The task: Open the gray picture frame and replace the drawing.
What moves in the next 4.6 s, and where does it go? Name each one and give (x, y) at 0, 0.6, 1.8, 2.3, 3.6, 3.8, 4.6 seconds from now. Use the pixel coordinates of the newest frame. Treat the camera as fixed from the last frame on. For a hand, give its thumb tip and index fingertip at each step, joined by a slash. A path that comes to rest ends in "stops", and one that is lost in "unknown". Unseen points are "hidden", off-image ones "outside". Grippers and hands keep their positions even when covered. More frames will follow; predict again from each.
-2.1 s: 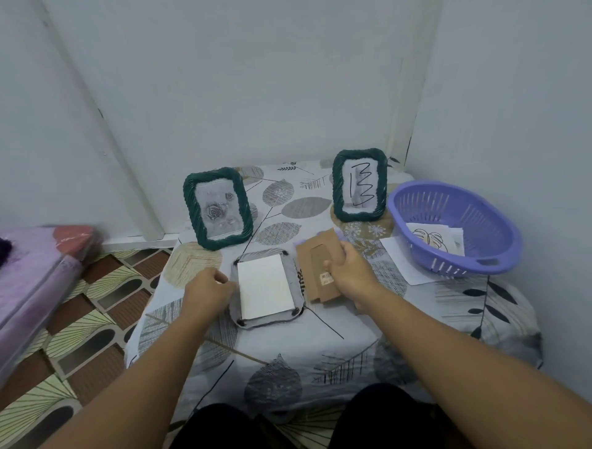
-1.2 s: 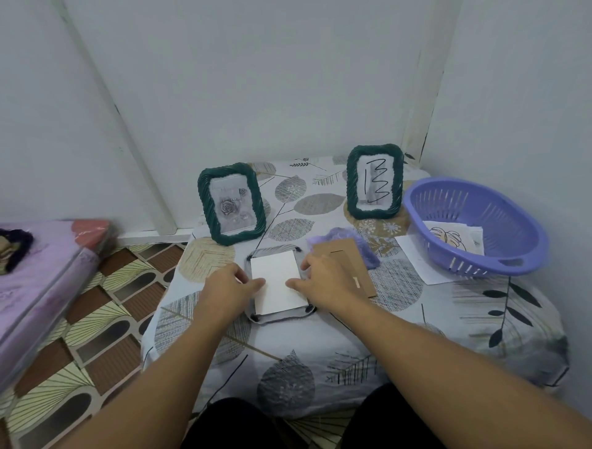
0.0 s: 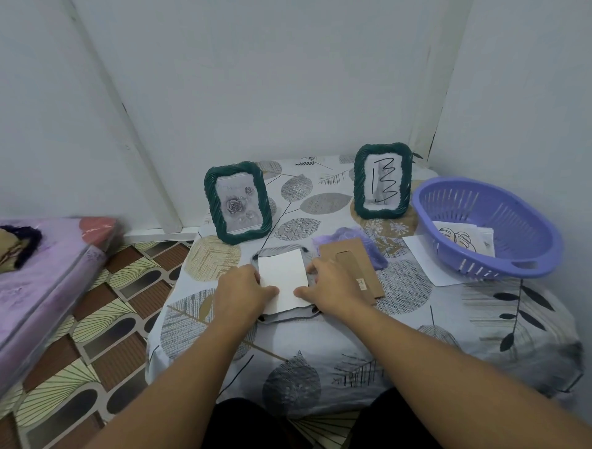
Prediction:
white paper sheet (old drawing): (284, 281) (285, 281) (389, 241) (416, 250) (427, 265) stops
purple plastic basket: (486, 229) (486, 229) (486, 229) (497, 216) (476, 226) (479, 225) (484, 224)
left hand: (275, 285)/(259, 283) (268, 281)/(263, 283) (372, 239)/(370, 247) (402, 244)/(402, 249) (433, 221)/(419, 230) (436, 221)/(423, 229) (437, 221)/(427, 228)
right hand: (295, 289)/(307, 275) (294, 291)/(307, 274) (436, 230)/(447, 220) (470, 235)/(473, 239) (471, 245)/(489, 240) (468, 257)/(483, 239) (487, 237)/(485, 238)

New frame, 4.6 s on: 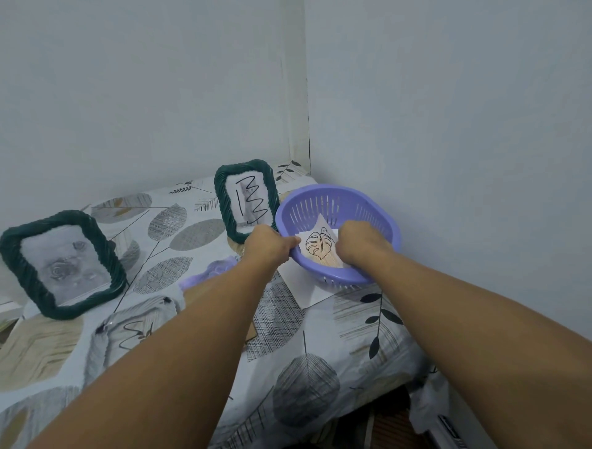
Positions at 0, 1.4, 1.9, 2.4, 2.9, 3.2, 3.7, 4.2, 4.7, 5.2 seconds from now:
brown cardboard frame backing: (250, 331) (250, 331) (250, 331) (250, 331) (250, 331) (250, 331) (250, 331) (238, 306) (240, 301) (196, 294)
leaf drawing card: (320, 243) (67, 357) (50, 382) (43, 394) (43, 397) (39, 399) (32, 401) outside stops
left hand: (298, 237)/(288, 248) (104, 317)/(105, 325) (109, 335)/(95, 339) (116, 350)/(95, 343) (123, 354)/(109, 343) (123, 355)/(110, 338) (125, 353)/(110, 337) (87, 343)/(88, 349) (97, 352)/(89, 357) (66, 337)/(69, 343)
right hand: (348, 242)/(346, 244) (146, 315)/(156, 315) (149, 328)/(163, 318) (149, 339)/(161, 322) (147, 347)/(157, 319) (150, 346)/(159, 320) (150, 346)/(158, 319) (195, 303)/(208, 285) (201, 320)/(236, 280) (138, 312)/(180, 280)

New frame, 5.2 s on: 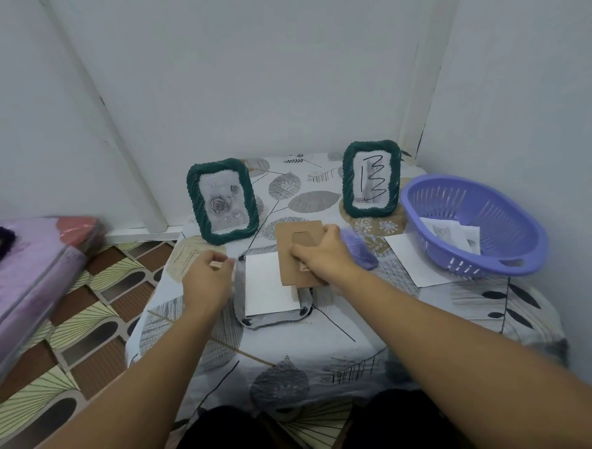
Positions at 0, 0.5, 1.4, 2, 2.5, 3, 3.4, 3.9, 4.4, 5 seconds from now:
brown cardboard frame backing: (301, 254) (268, 263) (271, 280) stops
left hand: (231, 254)/(231, 259) (245, 264)/(243, 267) (251, 278)/(247, 284) (254, 281)/(244, 277) (256, 281)/(246, 271) (260, 284)/(248, 269) (249, 270)/(241, 269) (257, 266)/(240, 252) (256, 273)/(245, 256) (256, 271)/(244, 255)
right hand: (288, 248)/(316, 233) (286, 253)/(281, 241) (288, 272)/(288, 261) (289, 275)/(288, 264) (289, 278)/(289, 259) (285, 279)/(288, 271) (284, 281)/(296, 254) (285, 282)/(292, 248) stops

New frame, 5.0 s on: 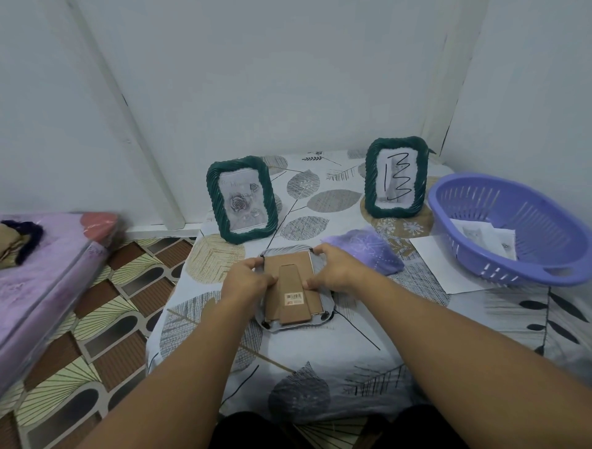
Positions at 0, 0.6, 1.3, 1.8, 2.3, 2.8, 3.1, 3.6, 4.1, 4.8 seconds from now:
left hand: (275, 272)/(263, 255) (275, 272)/(265, 261) (276, 271)/(268, 259) (276, 270)/(268, 260) (276, 270)/(267, 259) (279, 261)/(280, 250) (309, 272)/(296, 266) (311, 274)/(294, 260) (306, 276)/(284, 268) (310, 283)/(302, 265)
right hand: (304, 285)/(314, 251) (309, 285)/(311, 252) (304, 285)/(313, 252) (301, 287)/(312, 250) (306, 287)/(312, 254) (306, 282)/(312, 253) (301, 280)/(306, 259) (313, 271)/(305, 266) (309, 272)/(300, 268) (309, 264)/(309, 248)

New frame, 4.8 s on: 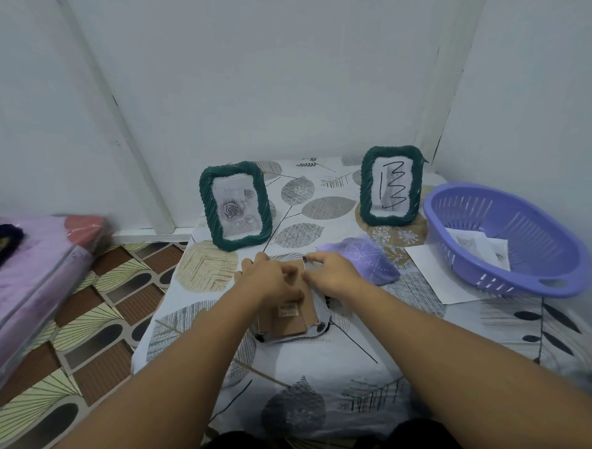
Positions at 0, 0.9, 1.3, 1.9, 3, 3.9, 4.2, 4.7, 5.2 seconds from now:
left hand: (305, 293)/(297, 273) (306, 294)/(304, 275) (305, 293)/(304, 272) (291, 280)/(286, 268) (268, 339)/(258, 338) (268, 326)/(261, 330) (259, 316)/(258, 321) (280, 308)/(284, 304) (299, 317)/(291, 310)
right hand: (304, 273)/(304, 256) (312, 276)/(303, 269) (319, 276)/(300, 271) (300, 288)/(296, 280) (275, 325)/(278, 304) (276, 325)/(279, 306) (276, 325)/(279, 305) (286, 316)/(283, 306) (311, 319)/(308, 313)

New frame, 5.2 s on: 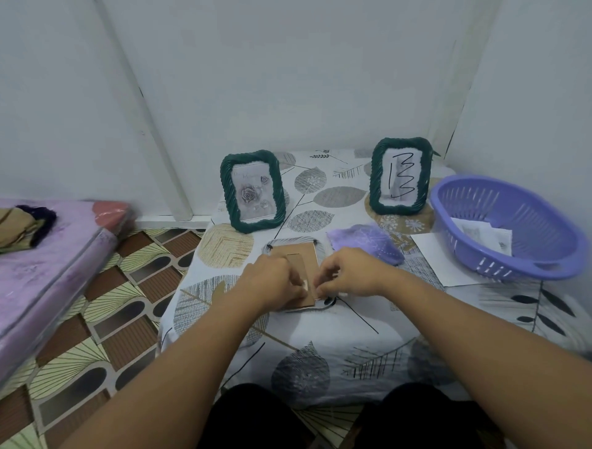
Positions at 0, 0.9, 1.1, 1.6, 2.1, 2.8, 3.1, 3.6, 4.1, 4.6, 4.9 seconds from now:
gray picture frame: (296, 276) (296, 276) (296, 276) (296, 276) (299, 270) (313, 233) (307, 252) (298, 262) (300, 254) stops
leaf drawing card: hidden hidden hidden hidden hidden (309, 225) (307, 242) (298, 259) (300, 252) stops
purple cloth: (366, 243) (366, 243) (366, 243) (366, 243) (366, 243) (366, 243) (366, 243) (366, 243) (366, 243) (354, 246) (365, 246)
left hand: (308, 291)/(301, 285) (305, 290)/(299, 285) (305, 289)/(300, 285) (276, 260)/(276, 257) (267, 268)/(267, 268) (321, 258)/(317, 239) (307, 262)/(307, 249) (269, 257)/(279, 261) (273, 257)/(280, 256) (274, 255)/(282, 255) (280, 263)/(283, 253)
right hand: (319, 293)/(317, 287) (329, 300)/(332, 297) (328, 296)/(331, 296) (319, 282)/(326, 285) (310, 265)/(321, 278) (319, 221)/(314, 220) (331, 246)/(320, 235) (325, 247)/(314, 237) (328, 249)/(316, 241) (361, 230)/(359, 228) (373, 248)/(387, 234)

